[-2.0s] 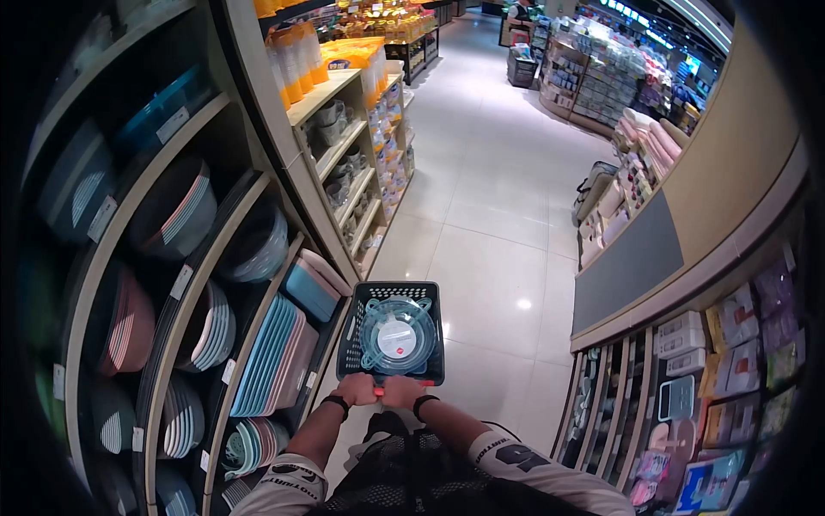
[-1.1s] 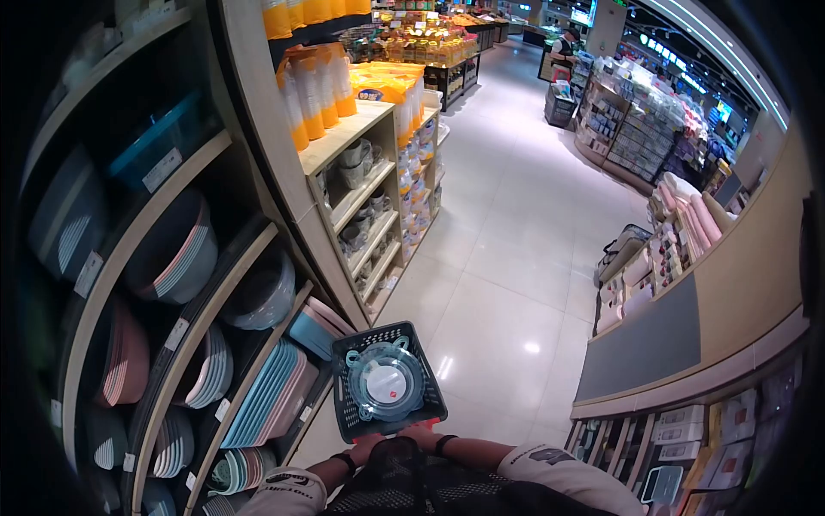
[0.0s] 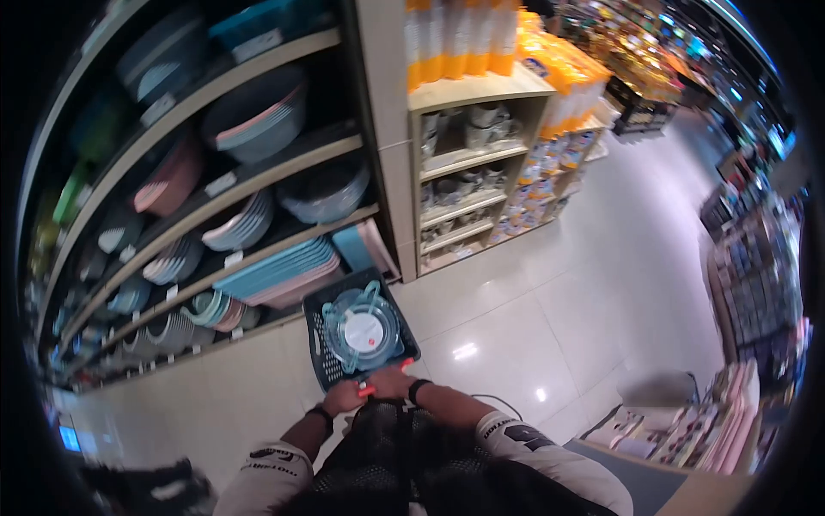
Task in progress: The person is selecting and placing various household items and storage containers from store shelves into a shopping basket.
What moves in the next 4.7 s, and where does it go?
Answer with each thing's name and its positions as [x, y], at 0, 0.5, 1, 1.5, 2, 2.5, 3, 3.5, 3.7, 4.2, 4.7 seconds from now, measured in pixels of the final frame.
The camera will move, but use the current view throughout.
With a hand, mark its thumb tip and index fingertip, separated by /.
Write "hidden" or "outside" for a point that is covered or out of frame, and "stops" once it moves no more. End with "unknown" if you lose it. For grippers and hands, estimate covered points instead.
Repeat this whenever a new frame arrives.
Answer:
black shopping basket with red handle: [361, 332] [343, 327] [327, 333] [321, 331] [317, 322] [325, 313] [330, 310] [330, 310] [329, 309] [330, 310] [320, 311]
left hand: [365, 398]/[359, 395] [380, 375]/[371, 377] [393, 345]/[385, 352] [381, 337]/[377, 347] [369, 318]/[369, 326] [381, 289]/[376, 300] [286, 227]/[273, 234] [335, 296]/[252, 281] [381, 343]/[302, 343] [360, 394]/[282, 405] [321, 167]/[261, 146]
right hand: [377, 393]/[374, 389] [384, 356]/[382, 355] [377, 323]/[375, 320] [376, 321]/[371, 320] [368, 303]/[366, 304] [369, 278]/[367, 280] [376, 277]/[372, 279] [377, 280]/[371, 282] [377, 276]/[371, 281] [376, 281]/[367, 283] [427, 44]/[424, 39]

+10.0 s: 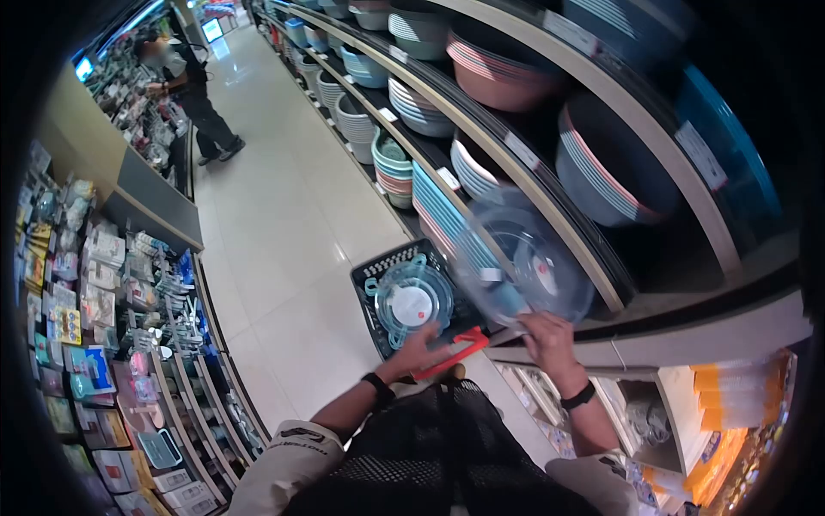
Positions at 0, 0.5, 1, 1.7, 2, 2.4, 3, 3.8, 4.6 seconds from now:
clear plastic basin: [522, 261] [432, 295] [431, 293] [455, 292] [456, 290] [459, 291] [460, 311] [458, 300] [448, 294]
left hand: [444, 348]/[436, 326] [367, 311]/[365, 273] [368, 331]/[357, 277] [362, 296]/[377, 277] [360, 295]/[376, 280] [366, 297]/[378, 284] [413, 326]/[417, 294] [396, 253]/[394, 268] [379, 272]/[384, 259]
right hand: [528, 336]/[523, 320] [477, 370]/[465, 360] [513, 325]/[508, 303] [529, 325]/[526, 306] [531, 324]/[530, 303] [535, 323]/[536, 302] [519, 320]/[520, 299] [532, 308]/[500, 305] [518, 314]/[507, 302]

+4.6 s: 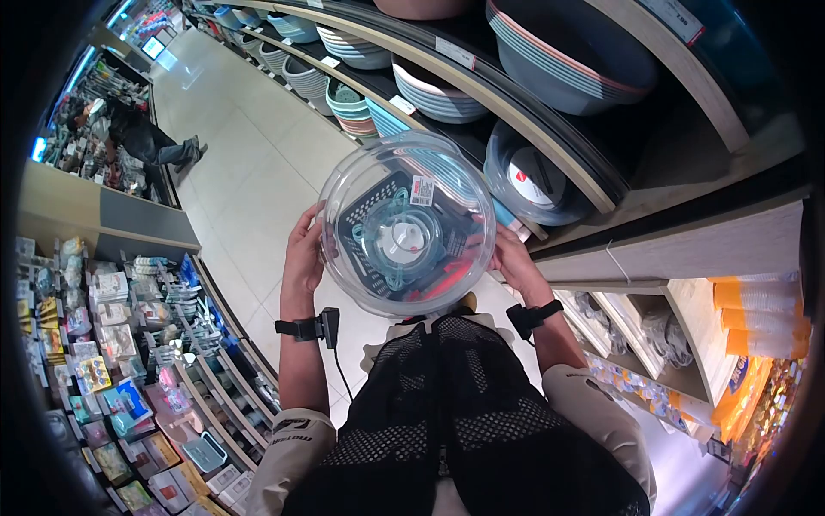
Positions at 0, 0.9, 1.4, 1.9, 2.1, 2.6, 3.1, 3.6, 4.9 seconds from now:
clear plastic basin: [407, 223] [402, 206] [396, 226] [389, 223] [382, 235] [395, 235] stops
left hand: [322, 218]/[326, 203] [327, 247]/[330, 227] [319, 245]/[317, 238] [352, 273]/[353, 266] [353, 279]/[357, 277] [379, 265]/[380, 267] [382, 266]/[385, 270] [384, 270]/[388, 268] [401, 289]/[401, 282]
right hand: [490, 231]/[476, 219] [493, 227]/[478, 218] [471, 225]/[486, 234] [436, 251]/[444, 270] [428, 270]/[433, 272] [473, 321]/[477, 313] [478, 333]/[483, 324] [525, 231]/[529, 227] [547, 201]/[552, 182]

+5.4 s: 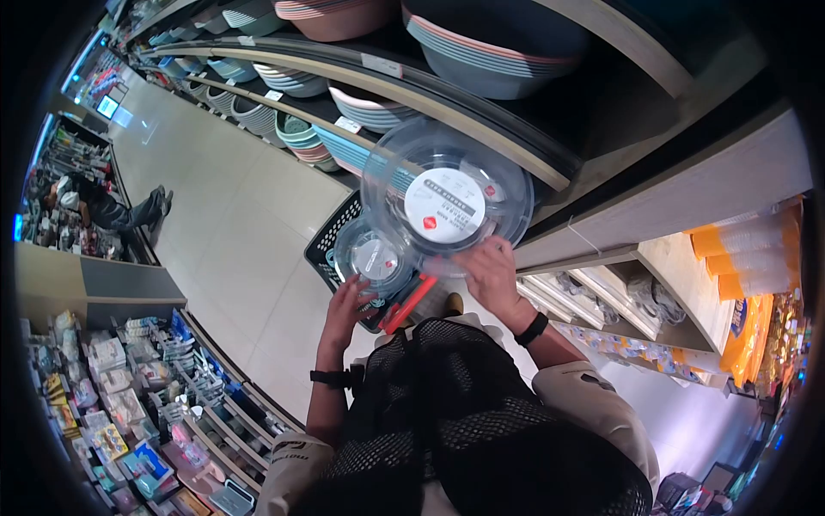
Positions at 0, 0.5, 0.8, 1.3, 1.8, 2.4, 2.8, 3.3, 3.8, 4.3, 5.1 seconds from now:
clear plastic basin with round white label: [445, 201] [379, 238] [368, 239] [369, 237] [373, 239] [383, 242] [383, 263] [377, 268] [353, 239] [357, 269] [354, 243]
left hand: [352, 284]/[359, 275] [328, 289]/[318, 258] [320, 296]/[307, 264] [309, 288]/[309, 266] [308, 289]/[327, 282] [333, 302]/[346, 300] [300, 289]/[300, 273] [308, 287]/[304, 280] [292, 287]/[285, 277] [294, 301]/[286, 308] [284, 289]/[280, 271]
right hand: [472, 269]/[458, 257] [454, 290]/[427, 265] [444, 261]/[447, 236] [438, 263]/[441, 236] [448, 256]/[451, 226] [453, 251]/[455, 218] [452, 260]/[451, 228] [450, 257]/[450, 228] [477, 237]/[456, 251] [445, 262]/[428, 267] [434, 267]/[427, 249]

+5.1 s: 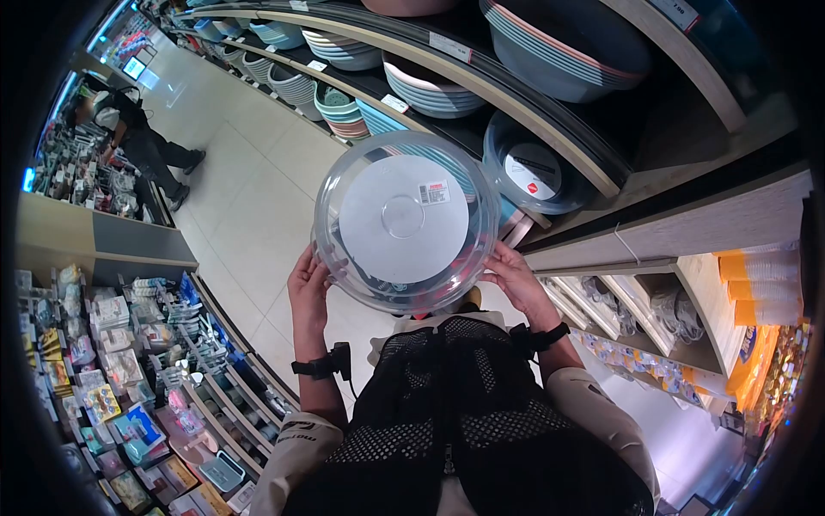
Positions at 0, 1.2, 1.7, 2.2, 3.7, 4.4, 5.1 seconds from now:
clear plastic basin with round white label: [406, 221] [429, 254] [424, 250] [333, 227] [401, 234] stops
left hand: [324, 260]/[320, 241] [314, 257]/[324, 231] [351, 285]/[338, 250] [317, 270]/[299, 266] [406, 289]/[409, 282] [453, 291]/[448, 276] [451, 279]/[442, 292]
right hand: [484, 255]/[477, 236] [517, 231]/[505, 206] [495, 227]/[489, 205] [484, 267]/[481, 259] [434, 299]/[450, 268] [443, 295]/[442, 266] [513, 204]/[521, 188]

